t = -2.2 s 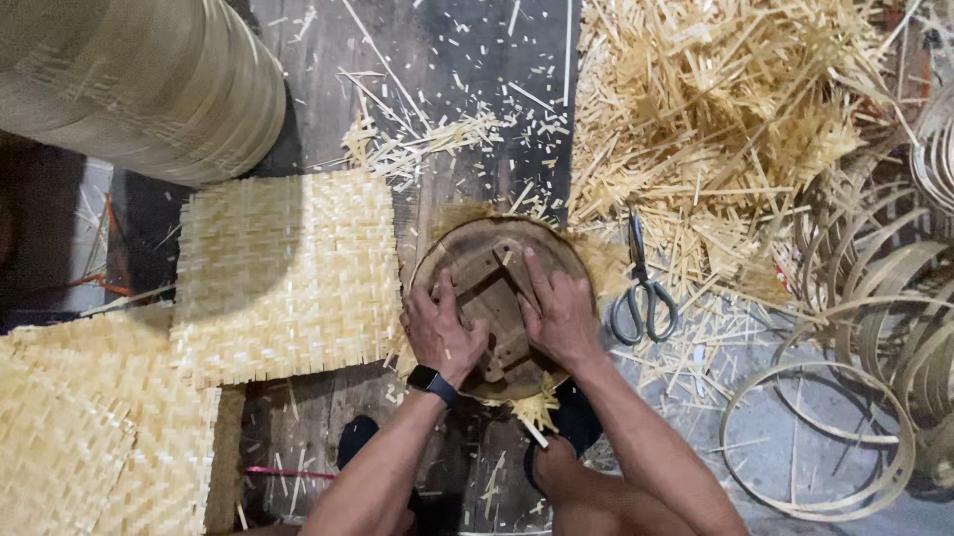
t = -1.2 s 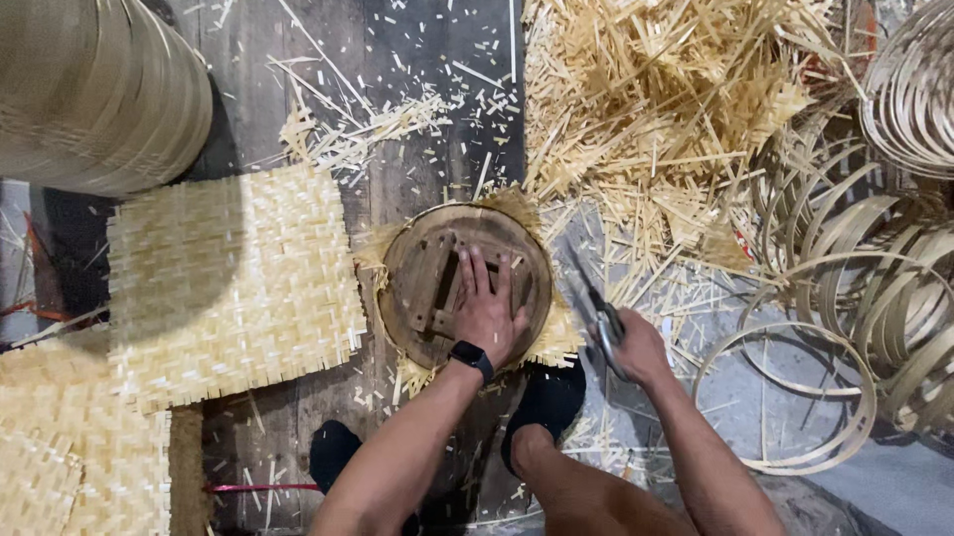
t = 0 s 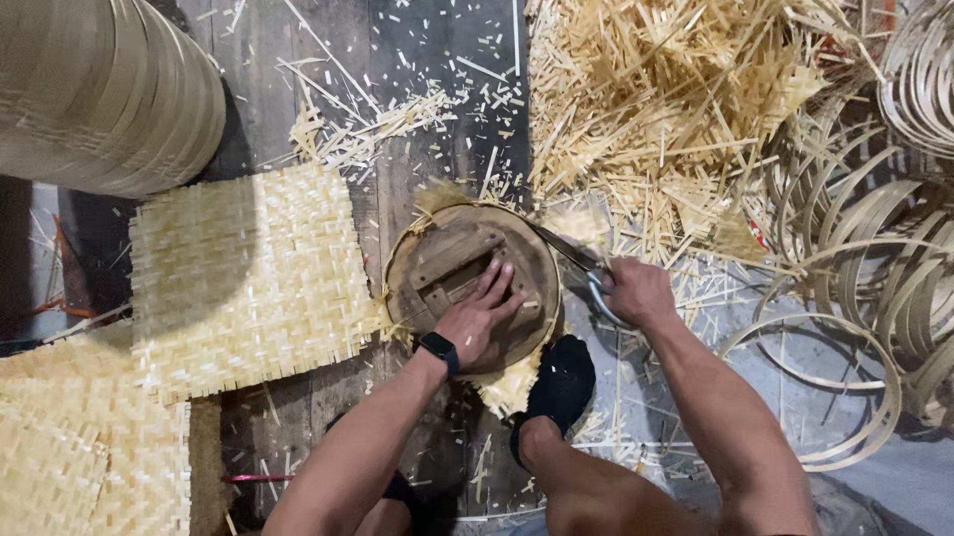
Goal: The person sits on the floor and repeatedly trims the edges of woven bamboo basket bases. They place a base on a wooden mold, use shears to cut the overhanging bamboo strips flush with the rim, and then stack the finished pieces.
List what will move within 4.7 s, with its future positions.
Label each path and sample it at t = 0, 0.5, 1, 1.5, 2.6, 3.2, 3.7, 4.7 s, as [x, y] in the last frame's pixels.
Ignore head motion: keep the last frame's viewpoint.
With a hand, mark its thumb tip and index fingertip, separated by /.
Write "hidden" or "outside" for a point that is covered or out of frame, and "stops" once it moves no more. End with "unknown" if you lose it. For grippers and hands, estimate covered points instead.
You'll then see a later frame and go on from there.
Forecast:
round wooden mold: [471, 289] [473, 291] [473, 300] [476, 305] [466, 310] [462, 312] [468, 309] [470, 298]
dark metal shears: [587, 268] [576, 253] [582, 263] [571, 255] [550, 254] [556, 260] [574, 261] [591, 258]
round woven bamboo basket base: [471, 292] [473, 294] [474, 302] [476, 306] [466, 311] [462, 314] [468, 310] [470, 299]
left hand: [488, 346]/[526, 292] [519, 321]/[485, 276] [523, 359]/[500, 293] [501, 377]/[503, 308] [521, 328]/[479, 265] [500, 362]/[495, 287] [491, 370]/[512, 298] [509, 346]/[489, 287]
right hand: [595, 278]/[618, 282] [599, 269]/[613, 266] [597, 275]/[611, 266] [574, 269]/[590, 256] [577, 274]/[580, 249] [580, 278]/[586, 267] [582, 276]/[601, 266] [599, 272]/[615, 260]

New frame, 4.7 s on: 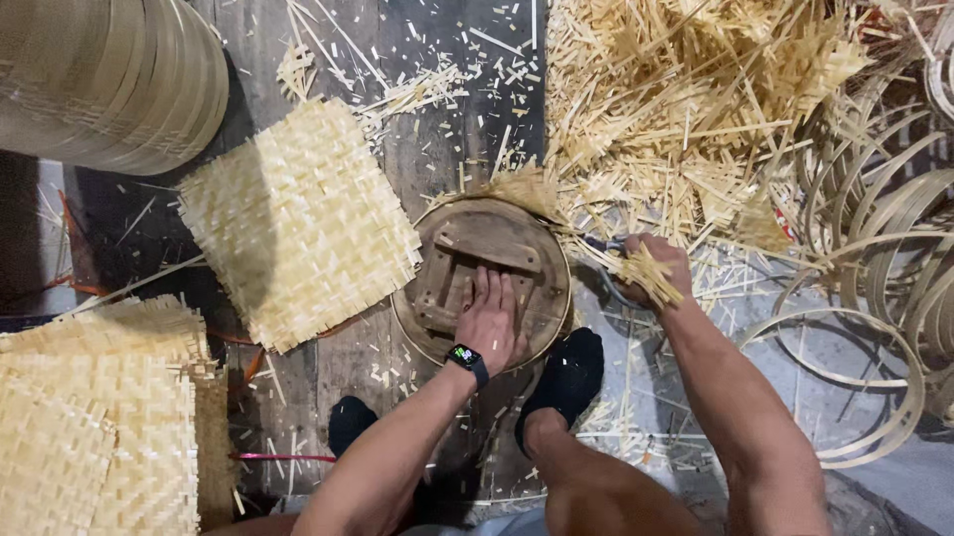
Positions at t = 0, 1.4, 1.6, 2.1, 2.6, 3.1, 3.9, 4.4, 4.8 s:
round wooden mold: [483, 286] [480, 298] [479, 300] [479, 300] [480, 300] [474, 297] [470, 289] [463, 299] [484, 274]
dark metal shears: [608, 250] [669, 215] [722, 208] [663, 241] stops
round woven bamboo basket base: [483, 287] [480, 299] [477, 302] [481, 300] [480, 300] [474, 298] [469, 293] [462, 302] [465, 257]
square woven bamboo mat: [300, 223] [300, 223] [300, 223] [306, 190] [279, 189] stops
bunch of woven bamboo offcuts: [634, 268] [669, 161] [744, 129] hidden hidden hidden hidden hidden hidden
left hand: [520, 336]/[502, 275] [495, 352]/[507, 316] [392, 282]/[364, 228] [373, 283]/[358, 247] [472, 215]/[457, 206] [418, 235]/[409, 241] [444, 373]/[445, 375] [431, 353]/[425, 357] [426, 326]/[406, 285]
right hand: [615, 265]/[633, 254] [661, 206]/[675, 205] [695, 216]/[730, 231] [561, 298]/[568, 291] [559, 278]/[561, 277] [557, 299]/[566, 293] [551, 324]/[557, 321] [517, 305]/[535, 281] [495, 278]/[493, 253]

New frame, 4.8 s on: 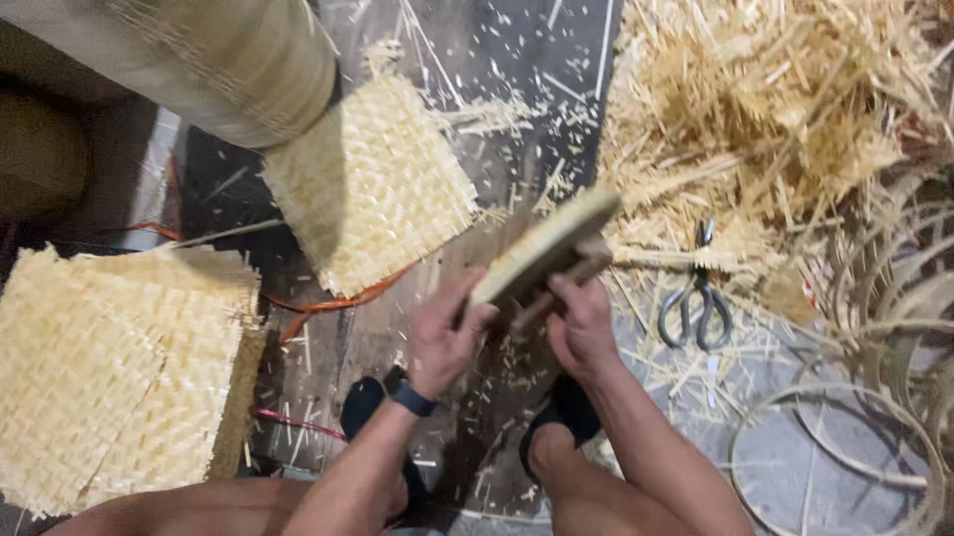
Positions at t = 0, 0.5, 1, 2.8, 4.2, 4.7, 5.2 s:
round wooden mold: [555, 268] [582, 325] [534, 358] [524, 290] [513, 282] [521, 307] [521, 307]
round woven bamboo basket base: [543, 249] [447, 188] [518, 270] hidden hidden hidden hidden
square woven bamboo mat: [370, 185] [370, 185] [370, 185] [370, 185] [415, 102] [519, 270] [474, 286]
orange plastic strap: [340, 302] [340, 302] [340, 302] [340, 302] [312, 228] [379, 323] [579, 125]
left hand: [494, 307]/[481, 269] [341, 158]/[348, 178] [458, 195]/[449, 189] outside [371, 214]/[368, 198] [430, 346]/[446, 332] [612, 31]/[627, 29]
right hand: [557, 281]/[556, 260] [639, 329]/[613, 306] [612, 354]/[605, 345] [590, 354]/[593, 346] [561, 341]/[553, 358] [577, 307]/[586, 295] [581, 290]/[658, 253]

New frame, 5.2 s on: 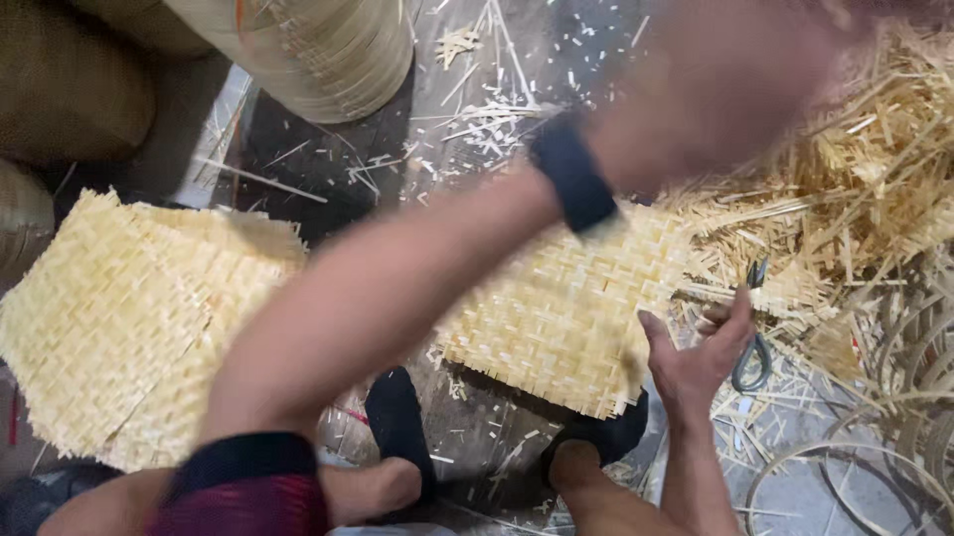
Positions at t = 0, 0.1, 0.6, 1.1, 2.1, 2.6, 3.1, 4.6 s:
square woven bamboo mat: [563, 305] [563, 305] [573, 292] [562, 289] [584, 308] [544, 277] [518, 261] [546, 277]
thin bamboo hoop: [845, 518] [845, 518] [845, 518] [845, 518] [845, 518] [845, 518] outside [642, 304]
orange plastic strap: [698, 162] [811, 95] [897, 296] [776, 286] stops
left hand: [773, 69]/[784, 70] [918, 321]/[926, 327] [508, 251]/[484, 214] [465, 274]/[455, 271] [535, 368]/[538, 355] [464, 274]/[445, 273] [451, 264]/[427, 242] [495, 198]/[522, 213]
right hand: [648, 321]/[742, 298] [679, 309]/[727, 260] outside [626, 325]/[636, 309] [532, 345]/[543, 301] [553, 338]/[571, 299] [753, 504]/[757, 507] [874, 299]/[834, 282]

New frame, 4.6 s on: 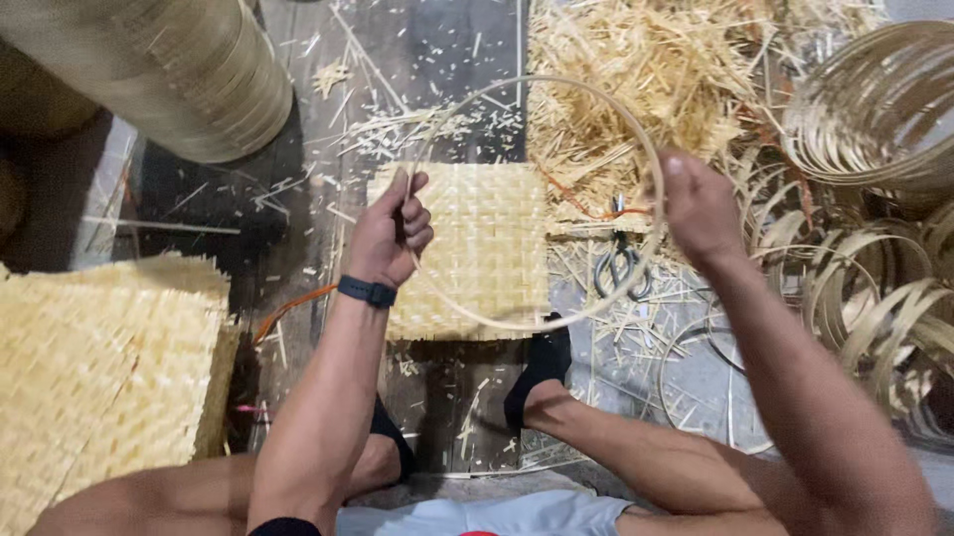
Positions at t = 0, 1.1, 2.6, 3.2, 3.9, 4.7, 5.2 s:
thin bamboo hoop: [534, 203] [531, 365] [494, 245] [454, 198] [455, 254] [457, 257] [460, 265]
left hand: [395, 173]/[421, 183] [450, 185]/[459, 272] [369, 164]/[364, 204] [316, 173]/[338, 199] [376, 266]/[373, 255] [379, 263]/[377, 258] [383, 267]/[377, 263]
right hand: [672, 158]/[650, 163] [471, 263]/[511, 239] [619, 163]/[588, 151] [576, 198]/[573, 180] [534, 253]/[538, 238] [533, 254]/[539, 252] [535, 262]/[541, 259]

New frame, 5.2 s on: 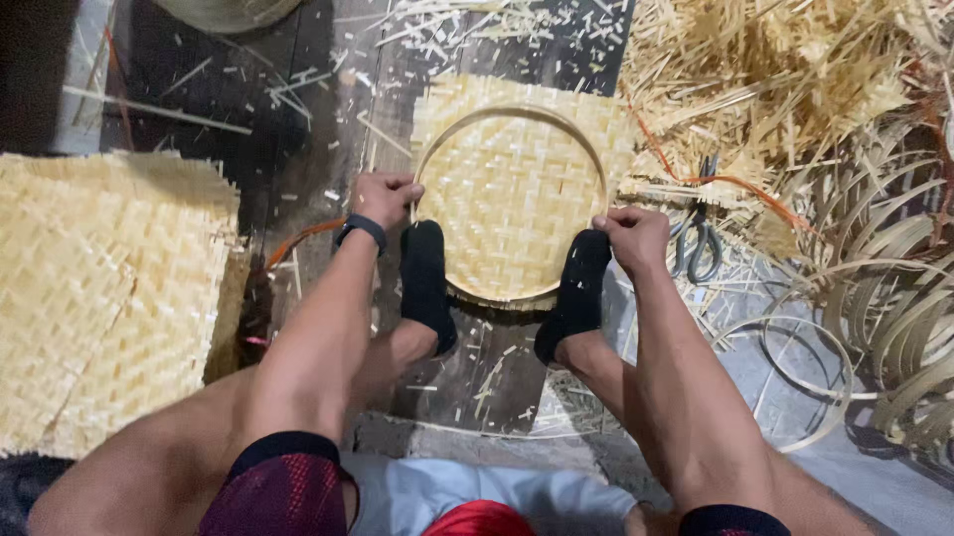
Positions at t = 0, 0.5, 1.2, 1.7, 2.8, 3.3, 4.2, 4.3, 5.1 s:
square woven bamboo mat: [516, 194] [536, 189] [518, 190] [522, 199] [517, 205] [516, 199] [511, 204] [511, 195] [534, 202]
thin bamboo hoop: [510, 204] [535, 198] [517, 194] [521, 201] [519, 207] [517, 201] [509, 205] [508, 198] [531, 204]
left hand: [419, 187]/[413, 179] [539, 102]/[538, 93] [529, 90]/[515, 102] [532, 95]/[504, 112] [432, 147]/[425, 170] [430, 149]/[427, 169] [421, 160]/[442, 173] [413, 157]/[433, 163] [517, 217]/[469, 189]
right hand: [599, 219]/[607, 216] [464, 282]/[477, 229] [557, 102]/[555, 109] [600, 139]/[586, 169] [467, 102]/[508, 119] [546, 83]/[550, 77] [611, 188]/[585, 199] [619, 176]/[586, 186] [542, 188]/[552, 147]

